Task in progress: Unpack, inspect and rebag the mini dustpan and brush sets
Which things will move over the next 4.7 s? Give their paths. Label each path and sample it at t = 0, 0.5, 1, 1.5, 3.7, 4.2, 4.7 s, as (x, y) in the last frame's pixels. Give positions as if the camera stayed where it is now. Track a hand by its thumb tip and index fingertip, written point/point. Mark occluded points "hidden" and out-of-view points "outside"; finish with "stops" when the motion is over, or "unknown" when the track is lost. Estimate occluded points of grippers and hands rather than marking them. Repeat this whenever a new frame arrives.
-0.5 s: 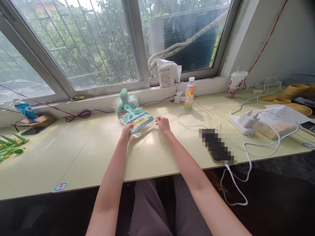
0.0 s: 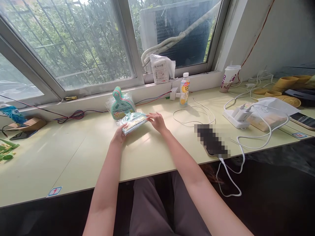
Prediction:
bagged blue-teal dustpan and brush set: (135, 122) (137, 124) (138, 119) (143, 116) (142, 115) hidden hidden
left hand: (128, 124)/(129, 122) (130, 127)/(132, 124) (135, 128)/(134, 122) (141, 125)/(138, 117) (133, 120)/(133, 120) (125, 121)/(127, 122) (127, 124)/(130, 124)
right hand: (147, 119)/(145, 121) (150, 119)/(149, 122) (150, 118)/(150, 119) (155, 116)/(155, 116) (147, 118)/(150, 116) unknown

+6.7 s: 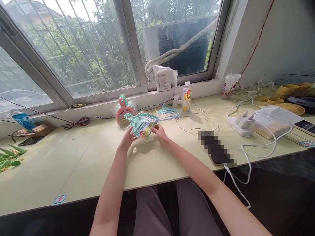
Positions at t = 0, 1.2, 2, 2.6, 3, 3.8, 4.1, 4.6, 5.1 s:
mint green mini dustpan: (142, 125) (151, 121) (143, 127) (153, 133) (145, 129) (143, 137) (145, 136) (161, 134) (161, 134)
mint green mini brush: (142, 125) (151, 121) (143, 127) (151, 133) (159, 125) (169, 134) (170, 135) (162, 134) (162, 135)
colorful paper label card: (148, 130) (154, 124) (184, 123) (191, 124) stops
clear plastic bag: (141, 125) hidden (113, 138) stops
right hand: (151, 128)/(154, 127) (156, 122)/(160, 122) (184, 120)/(175, 120) (153, 123)/(153, 125) (159, 116)/(155, 121) (165, 129)/(168, 127) (165, 129)/(169, 127) (156, 133)/(156, 132) (155, 135)/(156, 134)

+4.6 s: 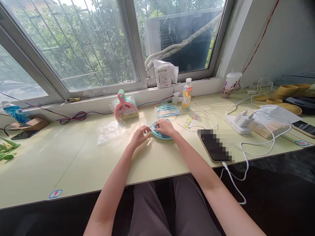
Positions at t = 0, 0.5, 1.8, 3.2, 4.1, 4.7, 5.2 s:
mint green mini dustpan: (160, 130) (160, 131) (145, 126) (147, 127) (143, 122) (147, 121) (145, 126)
mint green mini brush: (161, 131) (161, 132) (145, 127) (147, 126) (142, 121) (147, 121) (144, 126)
colorful paper label card: (191, 121) (191, 121) (191, 119) (150, 134) (148, 127) (152, 124) (149, 128)
clear plastic bag: (110, 133) (110, 133) (110, 133) (110, 133) (110, 133) (108, 134) (115, 129)
left hand: (151, 133)/(151, 133) (143, 134)/(149, 133) (140, 126)/(138, 125) (146, 133)/(146, 123) (144, 127)/(140, 120) (123, 130)/(117, 124) (127, 131)/(128, 126)
right hand: (155, 130)/(155, 129) (154, 132)/(155, 131) (180, 119)/(184, 113) (154, 133)/(153, 129) (151, 121)/(152, 119) (152, 123)/(155, 121) (150, 127)/(151, 125)

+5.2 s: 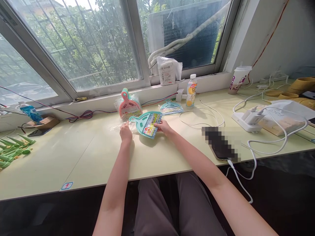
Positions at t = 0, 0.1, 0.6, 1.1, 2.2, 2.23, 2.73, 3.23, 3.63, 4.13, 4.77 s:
mint green mini dustpan: (148, 123) (149, 123) (148, 123) (151, 116) (150, 113) (150, 113) (152, 110) (151, 113) (146, 116) (143, 119) (151, 121)
mint green mini brush: (148, 123) (148, 123) (147, 122) (151, 116) (150, 113) (150, 113) (152, 110) (150, 113) (146, 116) (143, 118) (151, 120)
colorful paper label card: (153, 125) (153, 125) (152, 125) (154, 119) (152, 118) (152, 118) (154, 116) (153, 118) (149, 120) (146, 122) (154, 127)
clear plastic bag: (120, 126) (120, 125) (131, 116) (127, 111) (145, 111) (145, 111) (150, 111) (150, 113) (146, 118) (144, 120) (151, 122)
left hand: (131, 129)/(131, 123) (129, 129)/(130, 121) (134, 126)/(140, 117) (128, 118)/(124, 118) (148, 122)/(149, 119) (148, 122)/(149, 119) (153, 123)/(155, 118) (152, 123)/(151, 119) (144, 124)/(143, 121) unknown
right hand: (153, 125)/(155, 122) (154, 125)/(155, 122) (153, 124)/(154, 122) (156, 119)/(158, 118) (154, 118)/(158, 114) (154, 118)/(159, 114) (156, 116)/(161, 113) (155, 118)/(160, 114) (160, 118)/(159, 120) (159, 119)/(157, 120) (161, 122)/(161, 117)

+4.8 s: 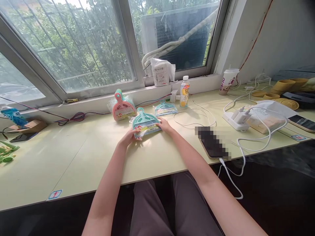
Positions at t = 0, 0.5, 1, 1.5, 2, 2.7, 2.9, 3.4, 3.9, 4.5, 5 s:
mint green mini dustpan: (145, 123) (149, 118) (147, 118) (151, 116) (163, 109) (165, 106) stops
mint green mini brush: (145, 122) (149, 117) (147, 117) (151, 115) (163, 108) (165, 105) stops
colorful paper label card: (147, 128) (150, 123) (147, 123) (152, 122) (163, 113) (164, 110) stops
clear plastic bag: (145, 124) (149, 119) (147, 119) (151, 117) (163, 109) (165, 107) stops
pink mini dustpan and brush set: (124, 109) (124, 109) (124, 109) (124, 109) (124, 109) (124, 109) (124, 109) (124, 109) (122, 113) (128, 119) (137, 120)
yellow and pink paper label card: (125, 115) (125, 115) (125, 115) (125, 115) (125, 115) (125, 115) (125, 115) (125, 115) (124, 118) (131, 126) (140, 128)
clear plastic bag: (123, 109) (123, 109) (123, 109) (123, 109) (123, 109) (123, 109) (123, 109) (123, 109) (123, 113) (129, 120) (138, 122)
left hand: (142, 130)/(142, 126) (147, 133)/(144, 125) (137, 126)/(130, 117) (139, 124)/(132, 118) (135, 125)/(135, 122) (132, 126)/(134, 125) (131, 126)/(133, 125) (129, 127)/(132, 125) (122, 127)/(125, 125) (119, 121)/(115, 120) (131, 120)/(132, 119)
right hand: (156, 124)/(155, 118) (160, 120)/(161, 115) (157, 118)/(158, 114) (158, 121)/(159, 116) (169, 111)/(171, 108) (173, 109)/(176, 106) (172, 110)/(174, 106) (156, 108)/(153, 104) (133, 116)/(135, 112) (143, 122)/(143, 122) (143, 128)/(143, 130)

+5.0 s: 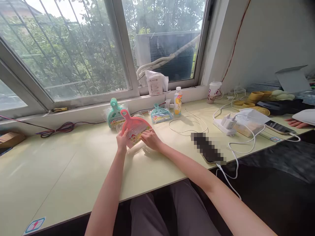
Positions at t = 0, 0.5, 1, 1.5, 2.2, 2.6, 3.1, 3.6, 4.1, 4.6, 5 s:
pink mini dustpan and brush set: (136, 129) (138, 128) (144, 130) (152, 124) (137, 132) (143, 135) (151, 137) (148, 136) (149, 136) (151, 138) (150, 140)
yellow and pink paper label card: (139, 136) (141, 133) (151, 128) (155, 125) (158, 124) (183, 125) stops
clear plastic bag: (136, 130) (136, 128) (134, 129) (109, 134) (112, 140) stops
left hand: (129, 129)/(129, 128) (130, 130)/(131, 128) (132, 130)/(134, 133) (103, 140)/(96, 141) (128, 130)/(130, 128) (134, 129)/(137, 129) (143, 130)/(145, 133) (141, 130)/(143, 133) (142, 130)/(144, 135) (144, 129)/(147, 132) (145, 134)/(146, 131)
right hand: (141, 137)/(141, 139) (145, 130)/(146, 131) (151, 128)/(154, 125) (158, 124)/(162, 121) (160, 122)/(160, 126) (164, 120)/(159, 124) (146, 132)/(147, 130) (146, 131)/(146, 131) (144, 133)/(147, 131) (146, 133)/(149, 133) (145, 133)/(148, 133)

